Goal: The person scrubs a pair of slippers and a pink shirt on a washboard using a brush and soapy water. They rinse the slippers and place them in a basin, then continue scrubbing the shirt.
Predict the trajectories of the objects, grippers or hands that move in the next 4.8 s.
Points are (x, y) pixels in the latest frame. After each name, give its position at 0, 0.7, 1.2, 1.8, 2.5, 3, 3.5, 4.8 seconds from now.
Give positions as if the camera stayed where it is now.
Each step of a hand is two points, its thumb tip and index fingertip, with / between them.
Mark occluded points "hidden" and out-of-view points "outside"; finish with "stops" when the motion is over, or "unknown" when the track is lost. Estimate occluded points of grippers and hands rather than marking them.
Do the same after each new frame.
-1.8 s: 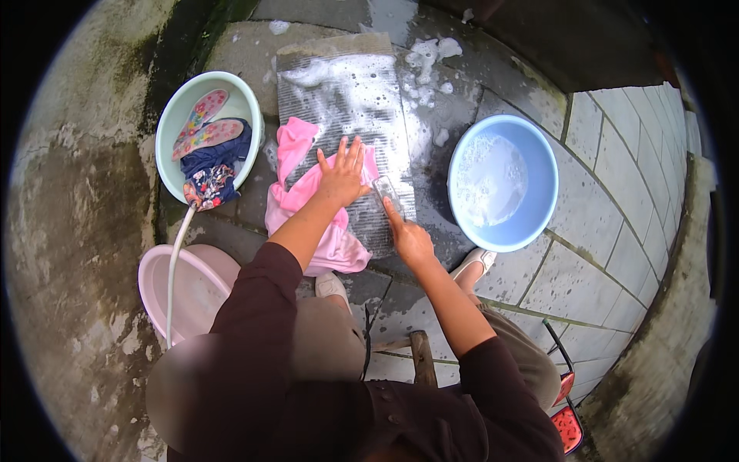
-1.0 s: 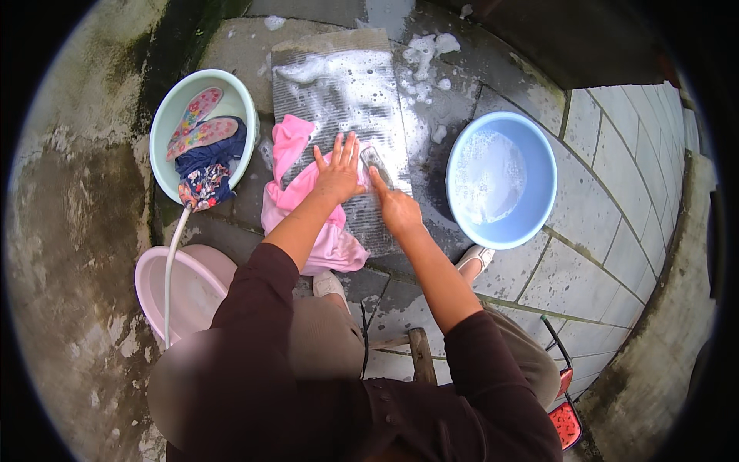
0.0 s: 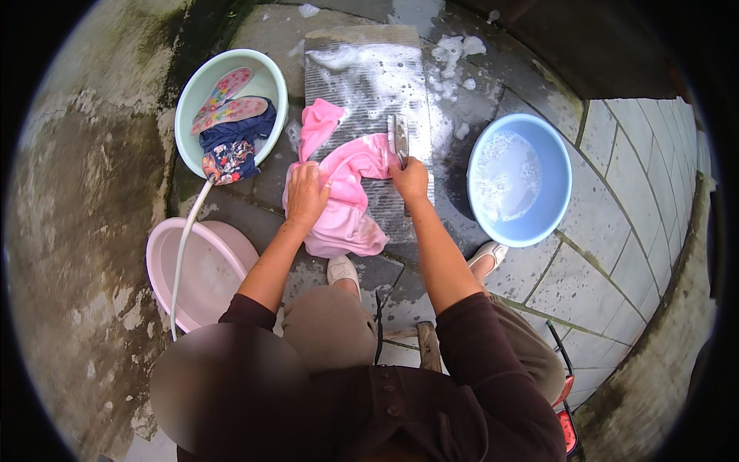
pink shirt: (337, 191) (347, 205) (344, 165) (350, 178) (348, 177) (356, 181) (351, 181) (347, 177)
scrub brush: (400, 143) (491, 136) (439, 136) (425, 152) (406, 132) (408, 128) (392, 149) (370, 140)
left hand: (333, 183)/(325, 175) (333, 202)/(340, 205) (337, 171)/(309, 147) (331, 197)/(314, 174) (354, 193)/(331, 157) (385, 154)/(388, 111) (377, 160)/(385, 111) (355, 209)/(346, 178)
right hand: (396, 164)/(407, 165) (472, 146)/(472, 152) (429, 149)/(441, 141) (413, 176)/(418, 163) (420, 160)/(404, 138) (408, 162)/(405, 135) (399, 169)/(396, 140) (390, 161)/(371, 143)

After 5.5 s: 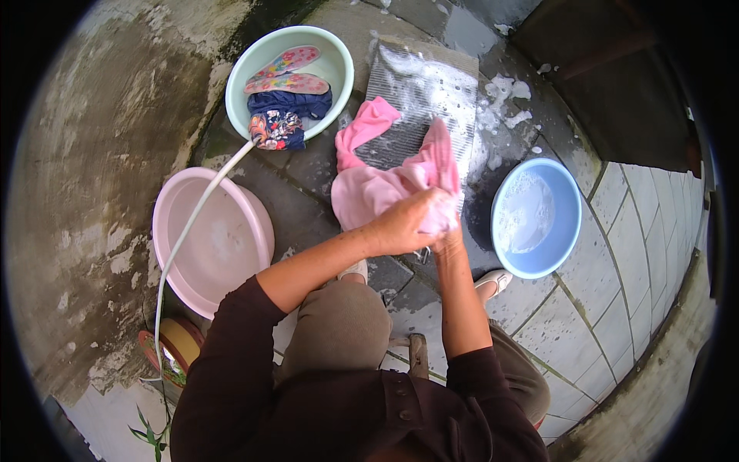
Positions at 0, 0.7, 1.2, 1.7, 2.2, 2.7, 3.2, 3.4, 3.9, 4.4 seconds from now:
pink shirt: (390, 185) (407, 194) (486, 215) (479, 220) (423, 194) (245, 314) (321, 205) (389, 213) (321, 43) (390, 130)
scrub brush: (425, 251) (491, 196) hidden (661, 125) hidden (527, 202) (646, 200) hidden (539, 129) (492, 138)
left hand: (442, 238)/(451, 205) (370, 210)/(365, 175) (430, 128)/(413, 94) (467, 136)/(456, 53) outside unknown
right hand: (439, 198)/(426, 196) (460, 202)/(462, 208) (676, 186)/(667, 164) (644, 211)/(668, 192) (652, 179)/(664, 152) (477, 210)/(459, 200) (612, 174)/(591, 190) (658, 105)/(646, 130) unknown

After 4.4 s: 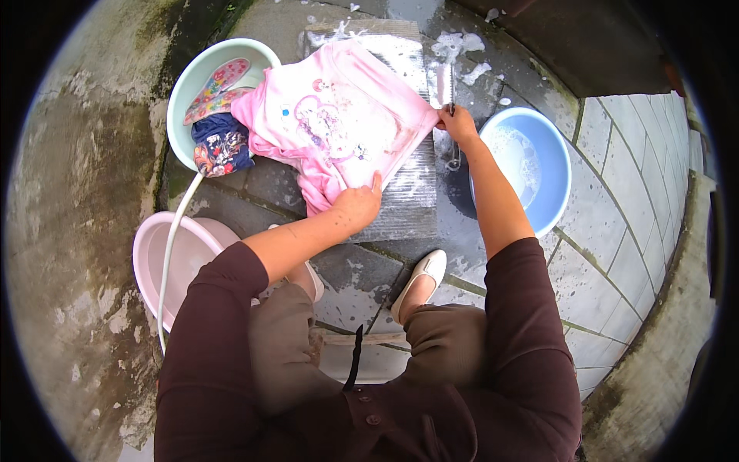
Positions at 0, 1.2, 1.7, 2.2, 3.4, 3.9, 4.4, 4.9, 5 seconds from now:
scrub brush: (447, 98) (420, 131) (417, 132) (399, 184) (405, 158) (409, 130) (380, 170) (399, 120) (384, 166)
left hand: (369, 204)/(375, 174) (388, 174)/(399, 113) (382, 188)/(378, 159) (385, 188)/(376, 158) (385, 191)/(374, 165) (384, 191)/(371, 169) stops
right hand: (437, 113)/(438, 116) (432, 169)/(417, 139) (429, 176)/(412, 147) (422, 200)/(402, 171) (429, 185)/(412, 156) (425, 173)/(406, 145) (404, 186)/(384, 157) (411, 158)/(395, 128) (403, 181)/(387, 154)

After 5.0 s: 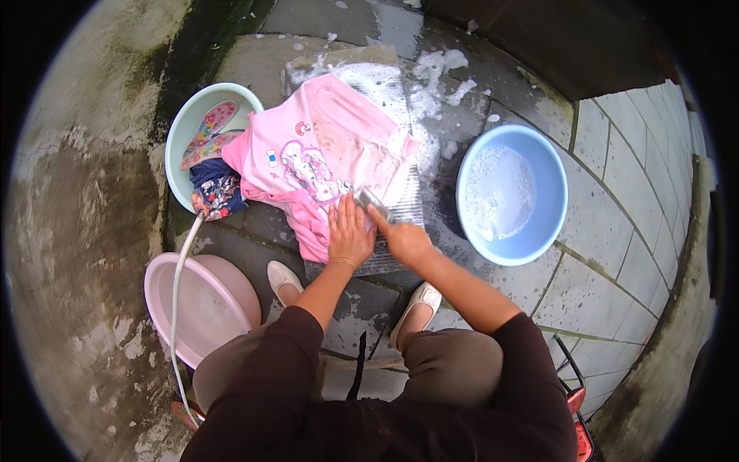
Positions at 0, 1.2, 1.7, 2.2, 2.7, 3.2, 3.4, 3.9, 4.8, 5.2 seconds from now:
scrub brush: (372, 203) (389, 152) (378, 195) (384, 166) (381, 184) (374, 181) (389, 200) (378, 182) (384, 184) (382, 160)
left hand: (373, 226)/(357, 204) (375, 226)/(361, 205) (374, 225)/(360, 204) (376, 227)/(362, 207) (375, 226)/(363, 206) (373, 220)/(365, 200) (381, 212)/(362, 168) (381, 214)/(349, 163) stops
right hand: (392, 216)/(373, 192) (409, 194)/(390, 165) (401, 214)/(382, 188) (402, 200)/(383, 174) (395, 212)/(380, 186) (395, 210)/(375, 182) (414, 225)/(389, 200) (404, 209)/(379, 185) (411, 205)/(380, 184) (409, 190)/(384, 165)

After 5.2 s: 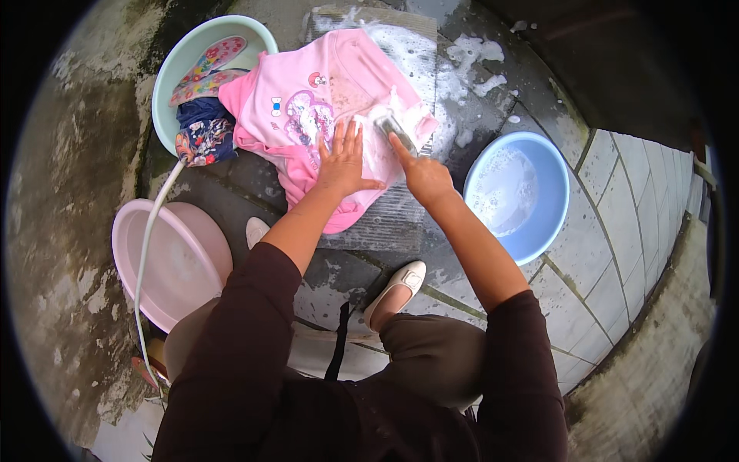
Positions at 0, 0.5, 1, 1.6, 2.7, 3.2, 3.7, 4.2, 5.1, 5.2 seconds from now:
pink shirt: (327, 115) (328, 114) (327, 115) (328, 115) (339, 160) (340, 161) (337, 160) (340, 161) (346, 158) (346, 158)
scrub brush: (395, 133) (405, 164) (410, 145) (416, 97) (422, 199) (426, 201) (404, 216) (394, 178) (502, 261) (471, 268)
left hand: (381, 189)/(357, 129) (382, 187)/(357, 125) (381, 187)/(357, 126) (380, 191)/(371, 165) (339, 258)/(336, 243) (386, 210)/(391, 158) (376, 215)/(377, 152) (373, 217)/(361, 157) (235, 231)/(246, 192) (227, 238)/(234, 197)
right hand: (416, 170)/(396, 138) (425, 200)/(406, 166) (424, 181)/(411, 151) (417, 127)/(434, 105) (417, 226)/(424, 221) (426, 235)/(428, 210) (420, 247)/(401, 222) (409, 210)/(393, 181) (486, 290)/(500, 248) (462, 294)/(475, 254)

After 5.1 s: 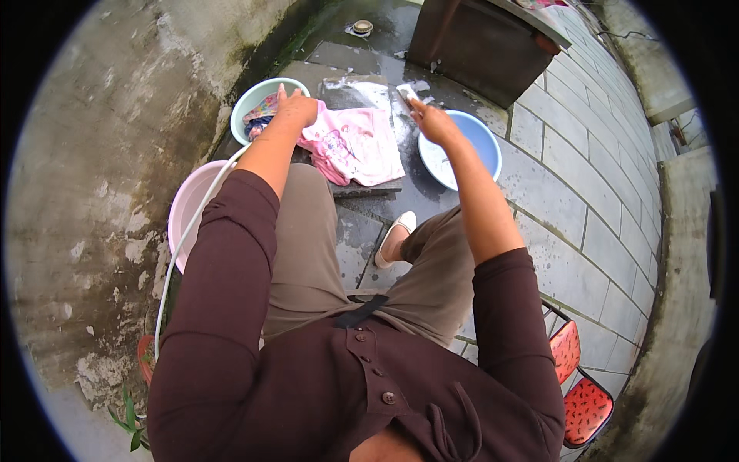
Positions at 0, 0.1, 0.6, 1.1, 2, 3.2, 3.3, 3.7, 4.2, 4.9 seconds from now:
scrub brush: (410, 99) (402, 110) (393, 157) (384, 172) (380, 168) (379, 169) (379, 180) (378, 181) (374, 169) (375, 176)
left hand: (306, 113)/(310, 109) (302, 115)/(304, 110) (334, 162)/(334, 161) (372, 196)/(378, 180) (370, 203)/(378, 183) (369, 202)/(378, 183) (367, 205)/(376, 186) (369, 198)/(375, 189) stops
right hand: (412, 115)/(409, 100) (405, 123)/(403, 109) (394, 166)/(394, 158) (387, 185)/(384, 174) (382, 181)/(381, 170) (380, 181)/(380, 172) (381, 194)/(380, 185) (380, 190)/(378, 180) (381, 181)/(373, 169) (384, 189)/(376, 178)

